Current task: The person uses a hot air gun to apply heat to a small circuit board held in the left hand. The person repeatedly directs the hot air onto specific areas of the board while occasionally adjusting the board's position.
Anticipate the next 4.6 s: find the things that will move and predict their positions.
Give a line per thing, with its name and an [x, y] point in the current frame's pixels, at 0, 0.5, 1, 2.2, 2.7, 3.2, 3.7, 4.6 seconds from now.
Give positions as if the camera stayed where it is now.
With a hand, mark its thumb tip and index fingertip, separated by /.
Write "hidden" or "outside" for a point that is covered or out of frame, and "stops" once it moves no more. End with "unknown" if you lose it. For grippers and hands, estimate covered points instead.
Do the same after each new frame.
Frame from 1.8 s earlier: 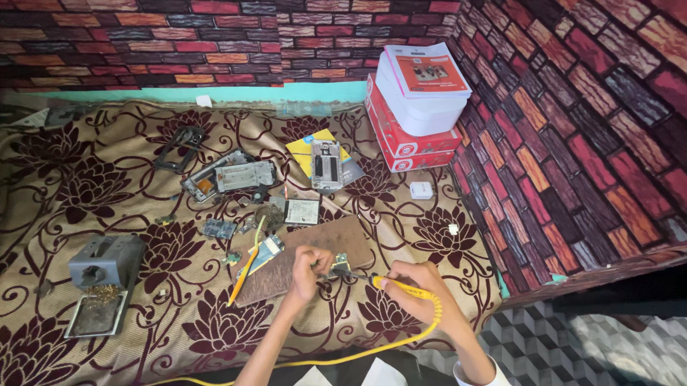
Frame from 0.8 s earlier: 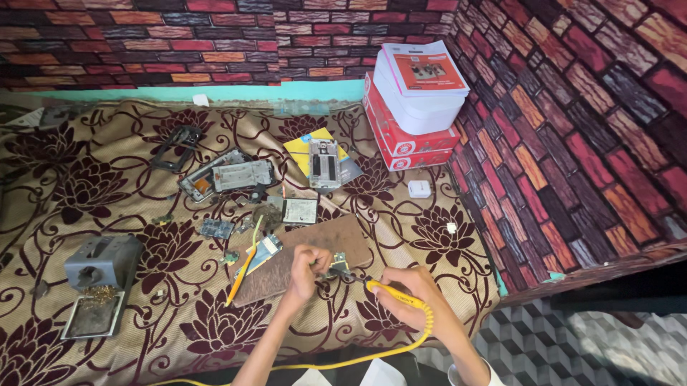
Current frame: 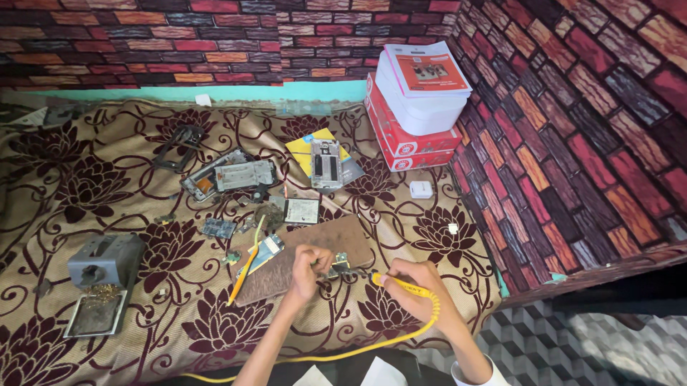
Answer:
yellow soldering iron: [394, 283] [394, 287] [387, 291] [394, 309] [395, 302] [400, 294] [392, 286] [395, 295]
left hand: [313, 251]/[308, 267] [310, 250]/[309, 266] [312, 252]/[308, 268] [314, 254]/[308, 268] [307, 248]/[302, 265] [322, 241]/[322, 259] [320, 246]/[318, 264] [323, 250]/[324, 265]
right hand: [384, 279]/[394, 284] [384, 284]/[395, 288] [375, 288]/[385, 294] [383, 308]/[394, 313] [384, 298]/[390, 300] [391, 292]/[400, 294] [381, 284]/[390, 287] [387, 290]/[396, 298]

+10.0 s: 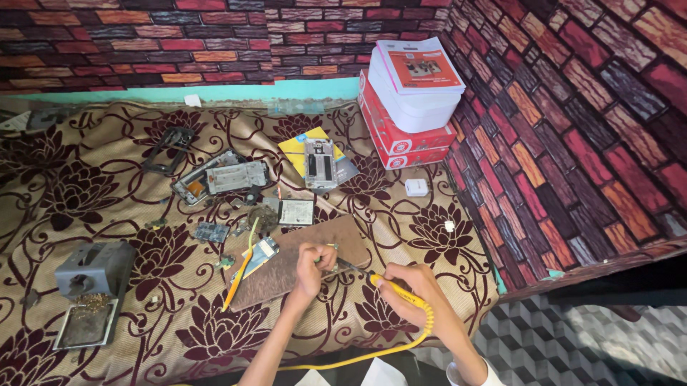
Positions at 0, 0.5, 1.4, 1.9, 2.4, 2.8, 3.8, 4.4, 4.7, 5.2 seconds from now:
right hand: [380, 284]/[390, 290] [378, 285]/[388, 290] [382, 278]/[391, 283] [382, 275]/[390, 283] [372, 285]/[380, 288] [376, 280]/[385, 287] [372, 286]/[381, 289] [384, 271]/[392, 282] [374, 283]/[381, 286] [379, 273]/[390, 281]

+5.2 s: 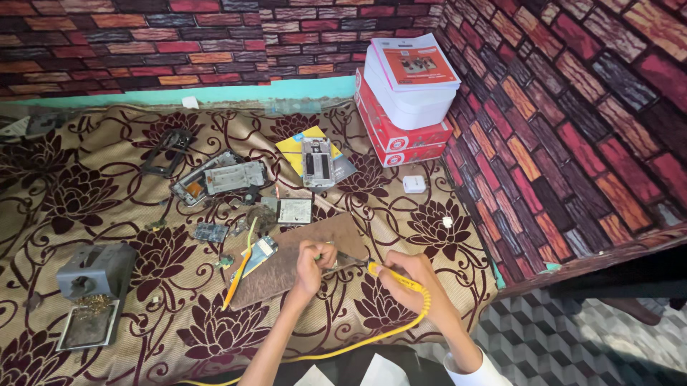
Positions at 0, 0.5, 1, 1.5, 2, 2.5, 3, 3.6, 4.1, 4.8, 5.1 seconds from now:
right hand: [379, 270]/[390, 278] [377, 271]/[384, 272] [378, 271]/[383, 260] [371, 271]/[376, 270] [367, 278]/[371, 277] [370, 279]/[378, 265] [377, 279]/[384, 268] [376, 280]/[385, 283] [376, 281]/[384, 283] stops

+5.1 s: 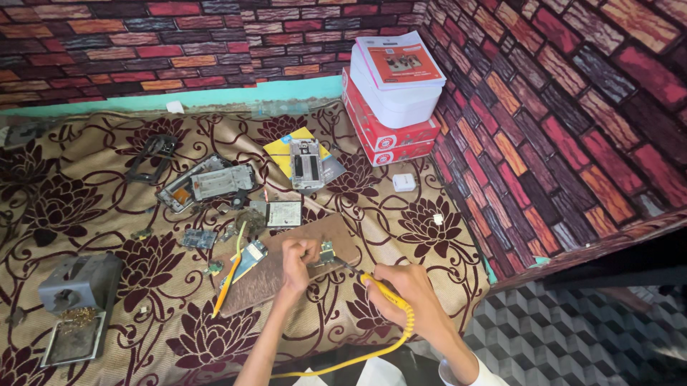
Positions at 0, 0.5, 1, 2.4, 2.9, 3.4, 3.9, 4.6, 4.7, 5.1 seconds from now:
yellow soldering iron: [378, 286] [376, 287] [377, 286] [387, 278] [383, 280] [389, 273] [385, 274] stops
right hand: [367, 285]/[377, 287] [365, 287]/[377, 292] [366, 286]/[380, 291] [379, 271]/[389, 280] [372, 280]/[380, 284] [379, 270]/[388, 275] [375, 271]/[385, 276] [371, 278]/[382, 280] stops

